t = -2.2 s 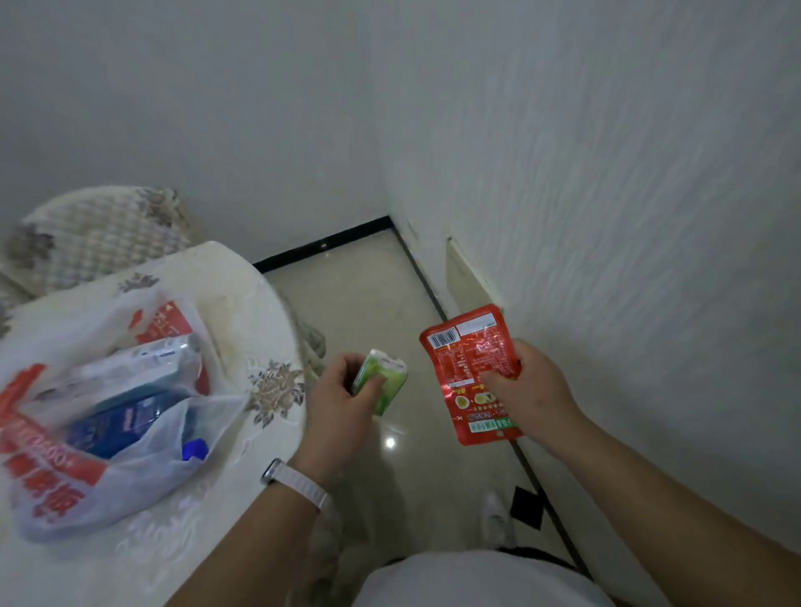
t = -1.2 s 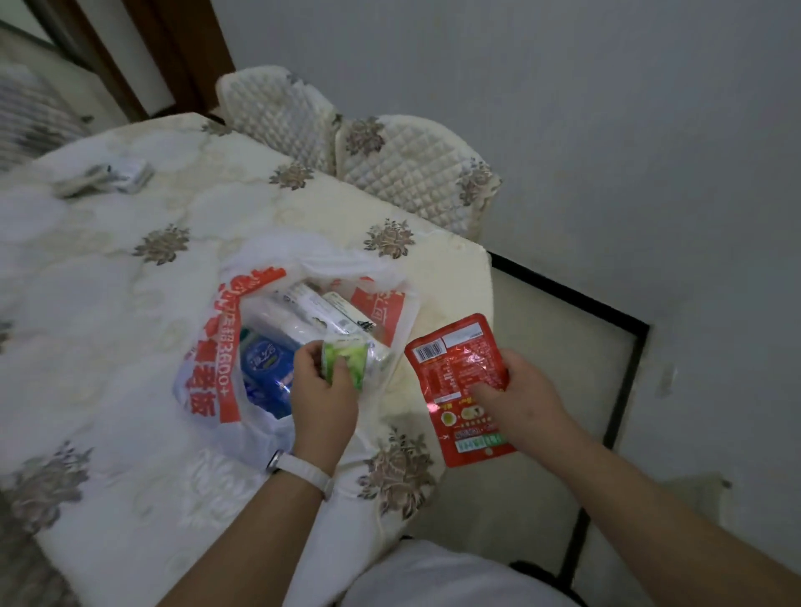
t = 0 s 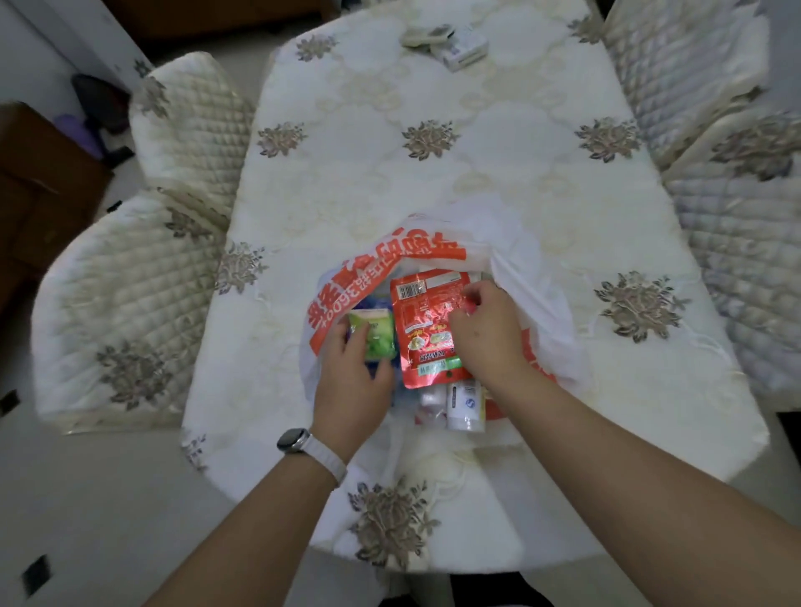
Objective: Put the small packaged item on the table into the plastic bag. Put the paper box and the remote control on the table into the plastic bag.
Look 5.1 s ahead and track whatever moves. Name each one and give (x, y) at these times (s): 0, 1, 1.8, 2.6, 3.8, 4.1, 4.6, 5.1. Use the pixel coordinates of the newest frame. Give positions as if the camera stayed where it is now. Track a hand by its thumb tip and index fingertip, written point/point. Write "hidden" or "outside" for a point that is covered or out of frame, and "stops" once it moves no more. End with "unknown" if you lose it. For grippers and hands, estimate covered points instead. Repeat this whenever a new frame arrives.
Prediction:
small green tissue pack: (373, 334) (59, 555) hidden hidden hidden hidden hidden hidden
red snack pouch: (433, 328) (77, 597) hidden hidden hidden hidden hidden hidden
left hand: (385, 352)/(374, 319) outside outside outside outside outside outside outside
right hand: (460, 308)/(460, 293) outside outside outside (16, 6)/(41, 2) outside outside outside

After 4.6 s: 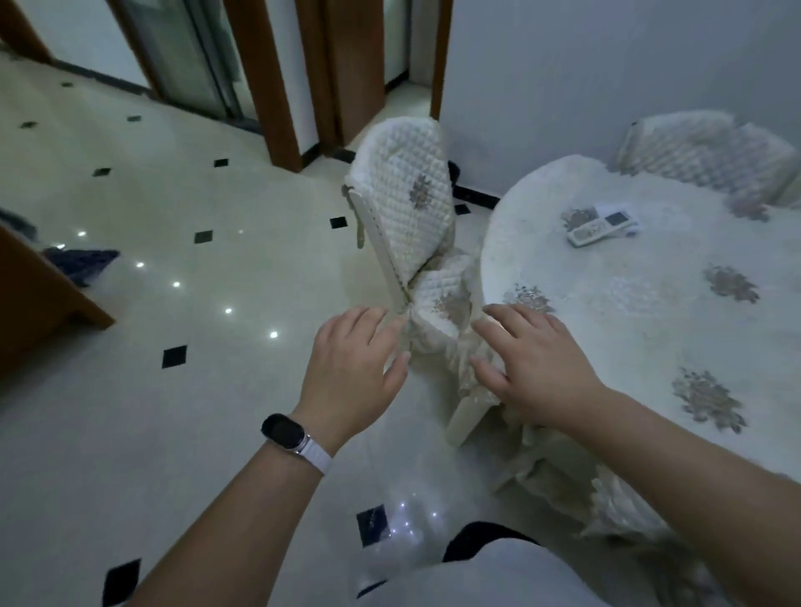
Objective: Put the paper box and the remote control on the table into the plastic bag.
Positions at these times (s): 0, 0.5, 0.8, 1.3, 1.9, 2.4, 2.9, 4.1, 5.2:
white paper box: (613, 219) (613, 219) (613, 219) (613, 219) (622, 218) (621, 241) (626, 247) (695, 495) hidden
white remote control: (601, 228) (601, 228) (601, 228) (601, 228) (609, 227) (609, 246) (613, 253) (663, 603) hidden
left hand: (398, 352)/(393, 323) (455, 239)/(454, 222) (503, 192)/(505, 179) (564, 183)/(566, 183) (615, 214)/(617, 199) (616, 234)/(629, 219) (618, 245)/(628, 227) (692, 473)/(715, 472) unknown
right hand: (477, 359)/(482, 330) (506, 258)/(514, 254) (554, 213)/(562, 215) (590, 213)/(605, 219) (595, 218)/(615, 229) (607, 238)/(616, 245) (609, 246)/(618, 251) (677, 587)/outside unknown

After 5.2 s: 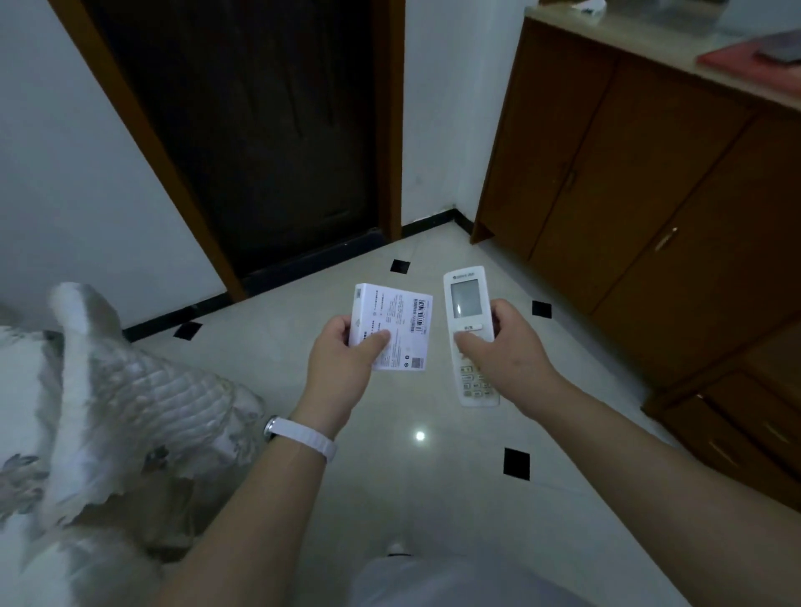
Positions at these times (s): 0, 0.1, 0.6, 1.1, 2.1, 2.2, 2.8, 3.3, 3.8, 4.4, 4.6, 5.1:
white paper box: (392, 328) (374, 307) (304, 216) (253, 137) outside outside outside outside outside outside outside outside
white remote control: (472, 335) (446, 308) (358, 210) (297, 125) outside outside outside outside outside outside outside outside
left hand: (382, 332)/(374, 324) (363, 310)/(355, 300) (298, 215)/(290, 210) (247, 135)/(239, 133) outside outside outside outside outside outside outside outside
right hand: (459, 330)/(468, 315) (434, 304)/(444, 287) (350, 211)/(357, 202) (290, 128)/(291, 117) outside outside outside outside outside outside outside outside

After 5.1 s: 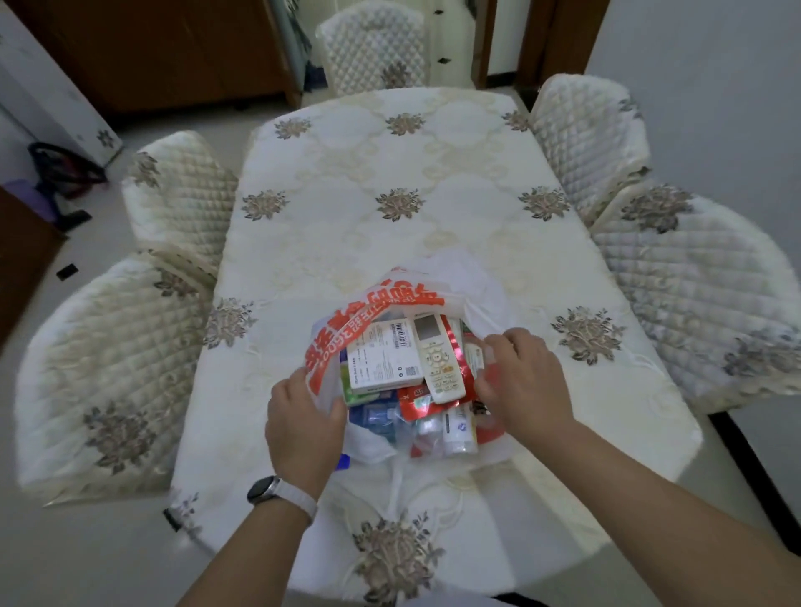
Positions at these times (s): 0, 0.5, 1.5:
left hand: (337, 395)/(311, 378) (284, 416)/(290, 418) (310, 447)/(311, 427)
right hand: (486, 377)/(493, 350) (520, 372)/(526, 381) (507, 416)/(514, 400)

